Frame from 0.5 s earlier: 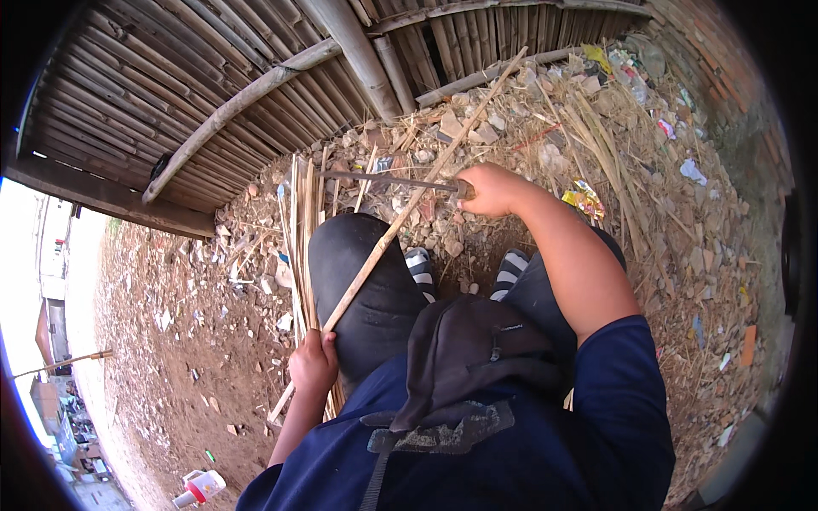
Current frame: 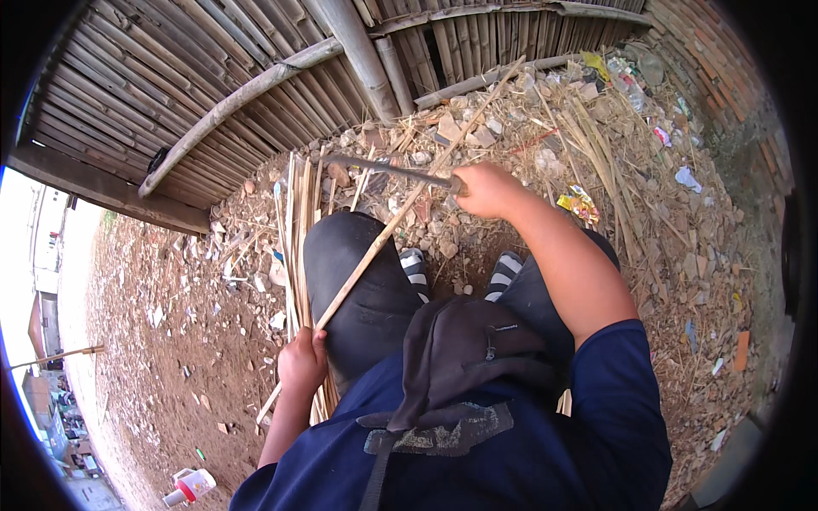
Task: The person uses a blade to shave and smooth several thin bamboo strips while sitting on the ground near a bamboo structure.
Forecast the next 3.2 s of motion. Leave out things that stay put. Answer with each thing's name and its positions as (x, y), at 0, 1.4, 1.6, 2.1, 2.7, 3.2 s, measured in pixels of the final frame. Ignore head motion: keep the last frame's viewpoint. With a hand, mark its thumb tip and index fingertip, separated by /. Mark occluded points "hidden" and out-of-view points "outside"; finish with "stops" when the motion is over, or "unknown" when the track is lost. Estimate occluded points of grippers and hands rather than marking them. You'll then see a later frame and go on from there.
long metal knife: (399, 171) (466, 152) (394, 178) (394, 180) (417, 149) (378, 171)
thin bamboo strip: (390, 229) (393, 223) (386, 228) (381, 218) (379, 220) (368, 215)
right hand: (462, 202)/(463, 191) (483, 179)/(482, 170) (460, 198)/(458, 192) (472, 191)/(473, 185) (474, 185)/(472, 177) (449, 200)/(448, 193)

